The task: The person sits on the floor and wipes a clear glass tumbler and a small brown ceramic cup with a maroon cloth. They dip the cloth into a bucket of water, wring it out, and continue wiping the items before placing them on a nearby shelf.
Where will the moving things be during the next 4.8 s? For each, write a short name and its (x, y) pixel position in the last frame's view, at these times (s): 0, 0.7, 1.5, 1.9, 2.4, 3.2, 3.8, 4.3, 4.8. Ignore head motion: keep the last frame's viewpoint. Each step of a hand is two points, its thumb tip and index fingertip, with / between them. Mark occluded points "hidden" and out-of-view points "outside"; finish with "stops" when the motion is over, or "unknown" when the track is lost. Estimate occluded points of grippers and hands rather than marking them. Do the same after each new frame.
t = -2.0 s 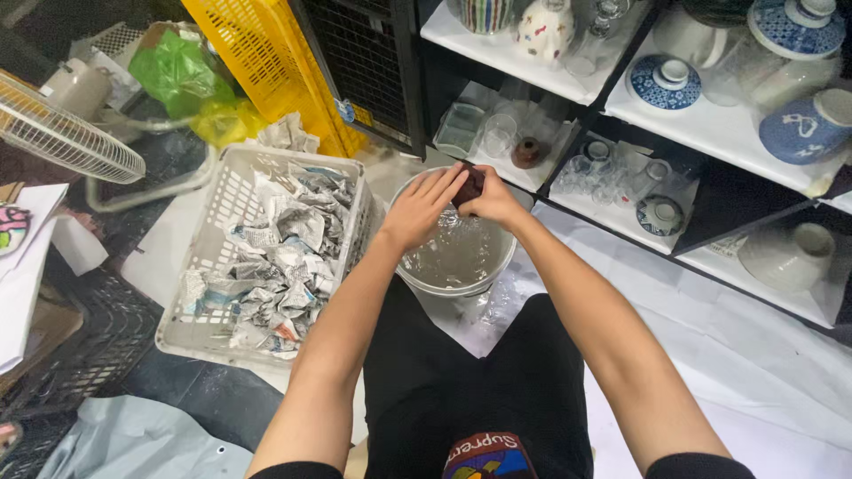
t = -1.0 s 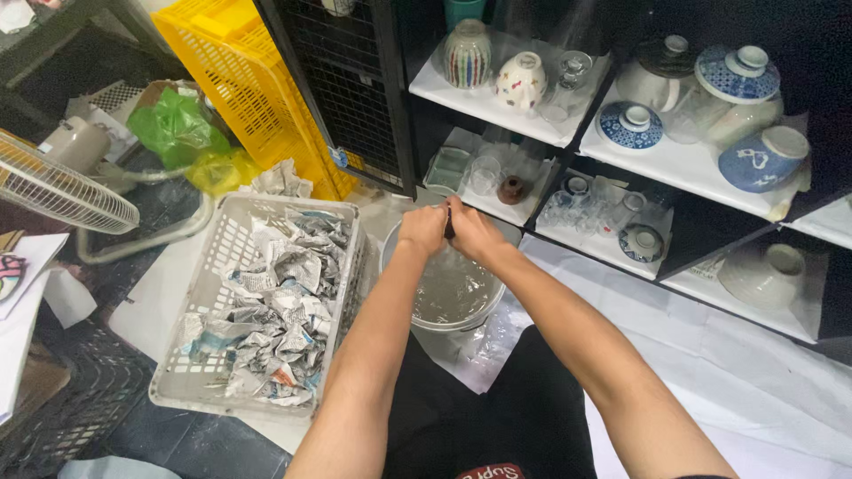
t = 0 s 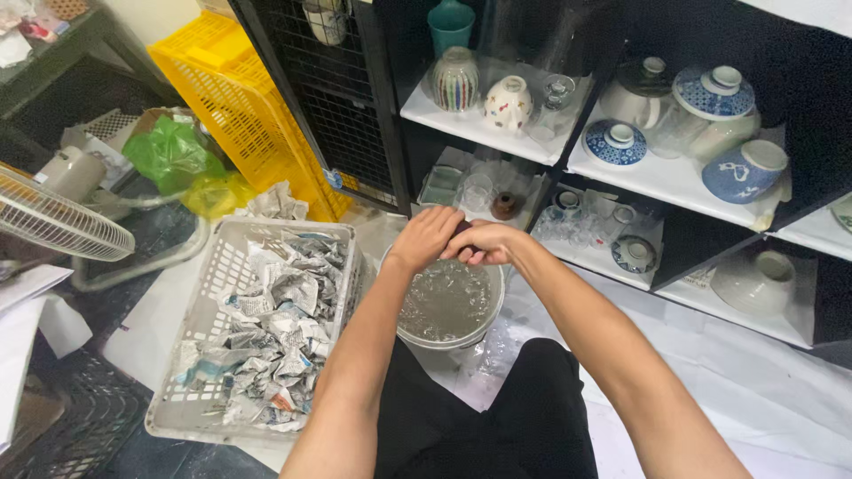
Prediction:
maroon cloth: (462, 230) (451, 236) (449, 245) (451, 234) (451, 229) (450, 222) (448, 225) (447, 225) (452, 274)
left hand: (446, 239)/(459, 216) (445, 240)/(440, 236) (455, 266)/(450, 254) (437, 249)/(446, 210) (449, 238)/(463, 215) (442, 227)/(441, 219) (434, 230)/(436, 223) (436, 231)/(441, 226) (446, 283)/(443, 252)
right hand: (447, 254)/(449, 247) (458, 242)/(461, 225) (455, 237)/(453, 228) (454, 247)/(465, 243) (445, 254)/(462, 249) (457, 223)/(459, 207) (459, 227)/(458, 213) (460, 232)/(456, 207) (447, 293)/(461, 265)

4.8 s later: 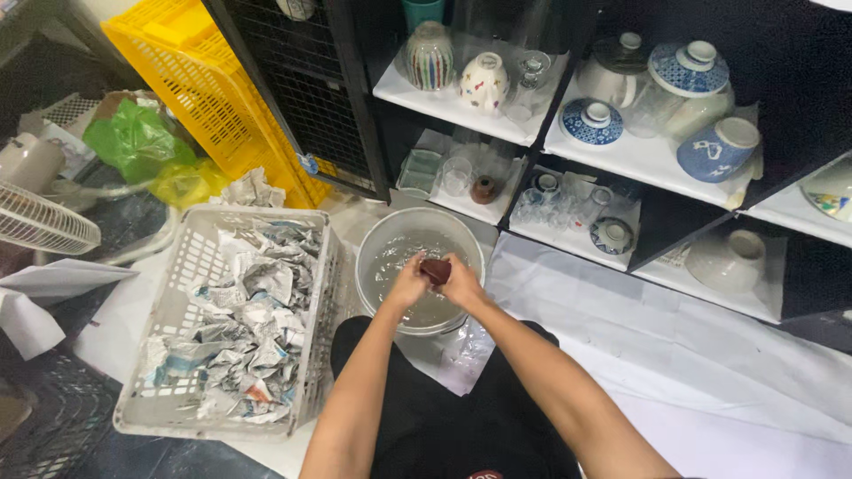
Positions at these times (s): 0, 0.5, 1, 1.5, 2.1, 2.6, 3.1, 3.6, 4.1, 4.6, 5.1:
maroon cloth: (435, 270) (444, 260) (464, 276) (482, 299) (474, 295) (471, 300) (472, 301) (443, 307) (447, 292) (456, 291) (444, 313)
small brown ceramic cup: (485, 189) (485, 189) (485, 189) (485, 189) (485, 189) (485, 197) (482, 241) (477, 279) (469, 282) (467, 276) (448, 293)
left hand: (430, 280)/(426, 248) (427, 256)/(431, 258) (439, 269)/(446, 267) (474, 299)/(484, 294) (473, 316)/(455, 311) (467, 323)/(453, 312) (476, 321)/(454, 309) (432, 277)/(426, 259) (440, 294)/(423, 243) (454, 284)/(450, 271) (425, 268)/(445, 267)
right hand: (431, 289)/(444, 261) (451, 260)/(451, 252) (490, 235)/(491, 234) (498, 253)/(501, 252) (474, 236)/(486, 217) (474, 201)/(481, 195) (499, 239)/(487, 241) (497, 269)/(479, 266) (485, 274)/(472, 273) (473, 287)/(477, 278) (485, 289)/(472, 285)

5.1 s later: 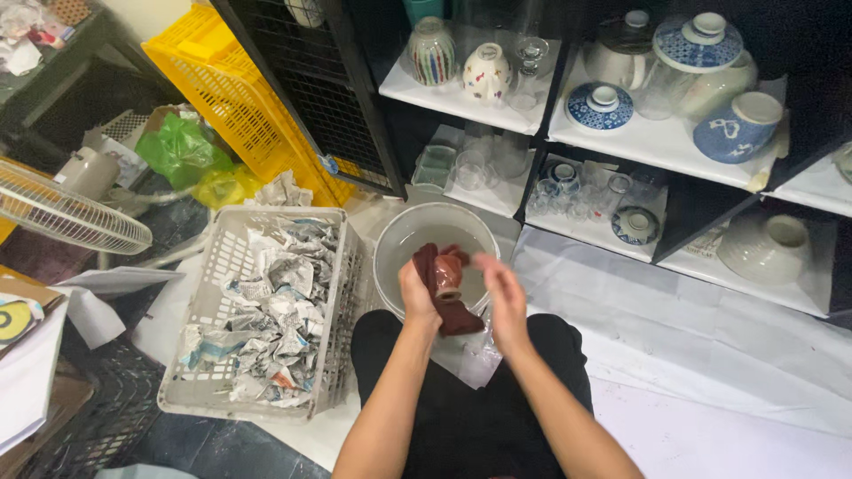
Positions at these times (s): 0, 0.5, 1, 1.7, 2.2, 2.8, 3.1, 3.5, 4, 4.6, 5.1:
maroon cloth: (445, 295) (471, 287) (449, 277) (456, 277) (465, 295) (457, 296) (462, 296) (469, 291) stops
small brown ceramic cup: (447, 275) (445, 274) (447, 276) (450, 283) (460, 297) (467, 291) (467, 288) (468, 285) (470, 281) (474, 289) (470, 296)
left hand: (425, 251)/(446, 250) (428, 244)/(465, 243) (428, 244)/(455, 239) (436, 250)/(466, 251) (456, 259)/(455, 255) (449, 275)/(467, 266) (440, 279)/(461, 270) (453, 289)/(460, 265) (445, 281)/(458, 272) (451, 283)/(470, 275) (446, 285)/(454, 264)
right hand: (485, 271)/(473, 267) (485, 256)/(483, 270) (470, 278)/(471, 252) (458, 295)/(467, 271) (467, 329)/(464, 310) (467, 324)/(468, 303) (471, 314)/(471, 294) (466, 312)/(469, 293) (470, 290)/(468, 284) (465, 304)/(474, 286) (461, 305)/(466, 280)

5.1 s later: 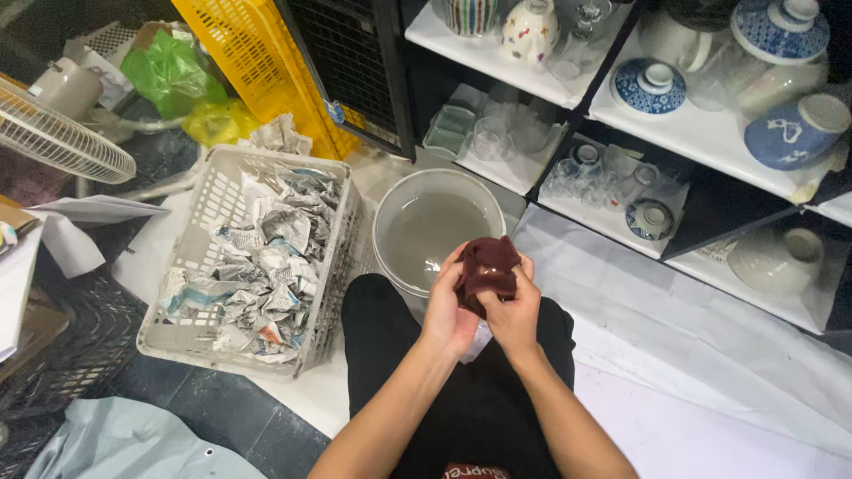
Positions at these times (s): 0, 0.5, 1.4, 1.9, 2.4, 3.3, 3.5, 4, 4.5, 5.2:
maroon cloth: (489, 271) (486, 276) (497, 275) (500, 277) (491, 261) (487, 282) (488, 287) (473, 280) (477, 285) (490, 283)
small brown ceramic cup: (487, 277) (507, 282) (510, 285) (498, 292) (483, 280) (481, 294) (487, 292) (488, 300) (492, 303) (498, 306)
left hand: (463, 262)/(472, 241) (439, 258)/(464, 262) (458, 294)/(459, 266) (493, 309)/(489, 287) (478, 307)/(467, 272) (467, 318)/(467, 280) (477, 319)/(472, 276) (472, 326)/(462, 286) (472, 331)/(465, 294) (476, 336)/(468, 279)
right hand: (477, 286)/(485, 259) (534, 271)/(515, 265) (538, 274)/(522, 274) (535, 300)/(517, 267) (502, 303)/(501, 275) (486, 330)/(493, 305) (492, 331)/(499, 303) (486, 336)/(487, 307) (501, 330)/(497, 311) (491, 336)/(500, 300)

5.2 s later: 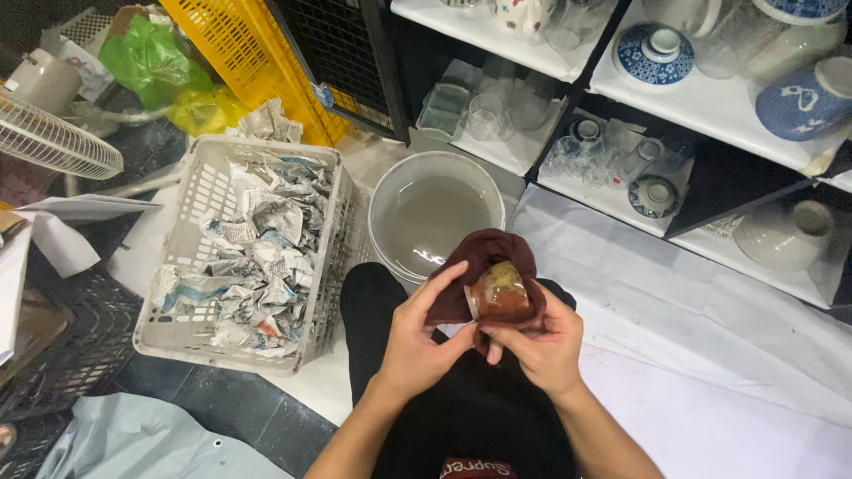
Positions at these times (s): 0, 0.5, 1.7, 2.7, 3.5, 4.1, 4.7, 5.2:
maroon cloth: (487, 270) (497, 273) (471, 266) (468, 266) (467, 272) (486, 290) (475, 277) (470, 266)
left hand: (474, 327)/(464, 267) (473, 308)/(479, 287) (477, 317)/(461, 274) (477, 316)/(458, 277) (462, 322)/(456, 289) (471, 329)/(472, 294) (487, 318)/(472, 273) (478, 313)/(468, 269)
right hand: (490, 326)/(499, 287) (485, 324)/(496, 288) (507, 305)/(503, 272) (495, 315)/(498, 276) (482, 322)/(489, 288) (510, 309)/(501, 284) (488, 305)/(493, 279) (487, 310)/(491, 278)

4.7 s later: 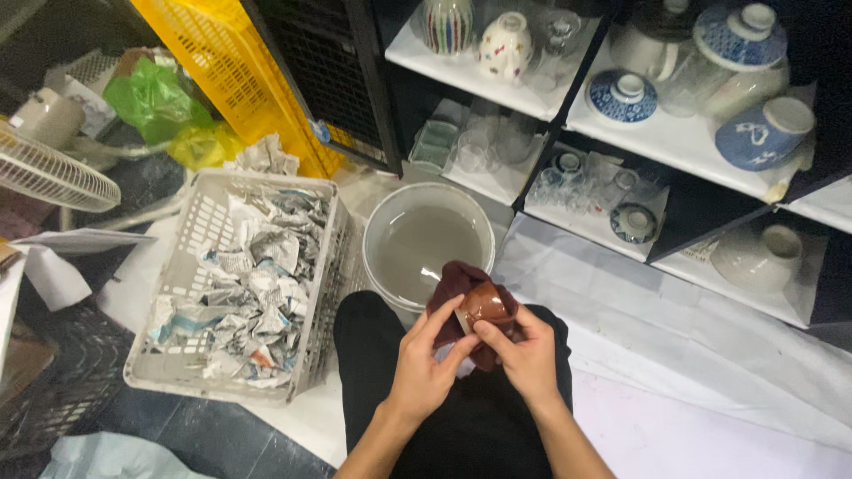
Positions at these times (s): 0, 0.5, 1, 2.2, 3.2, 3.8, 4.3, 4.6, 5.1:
maroon cloth: (466, 299) (461, 288) (460, 296) (494, 308) (481, 309) (488, 305) (494, 305) (472, 324) (489, 299)
small brown ceramic cup: (482, 307) (482, 300) (478, 304) (443, 327) (478, 341) (494, 334) (495, 336) (502, 320) (479, 320)
left hand: (478, 338)/(463, 295) (469, 333)/(459, 290) (460, 333)/(451, 294) (418, 292)/(449, 299) (461, 312)/(463, 283) (479, 348)/(461, 277) (485, 349)/(465, 286) (435, 304)/(433, 279) (460, 286)/(479, 300)
right hand: (479, 327)/(483, 302) (478, 331)/(481, 300) (478, 336)/(475, 310) (486, 340)/(502, 314) (502, 335)/(493, 293) (502, 326)/(501, 299) (512, 329)/(513, 295) (518, 317)/(510, 290) (491, 316)/(485, 287)

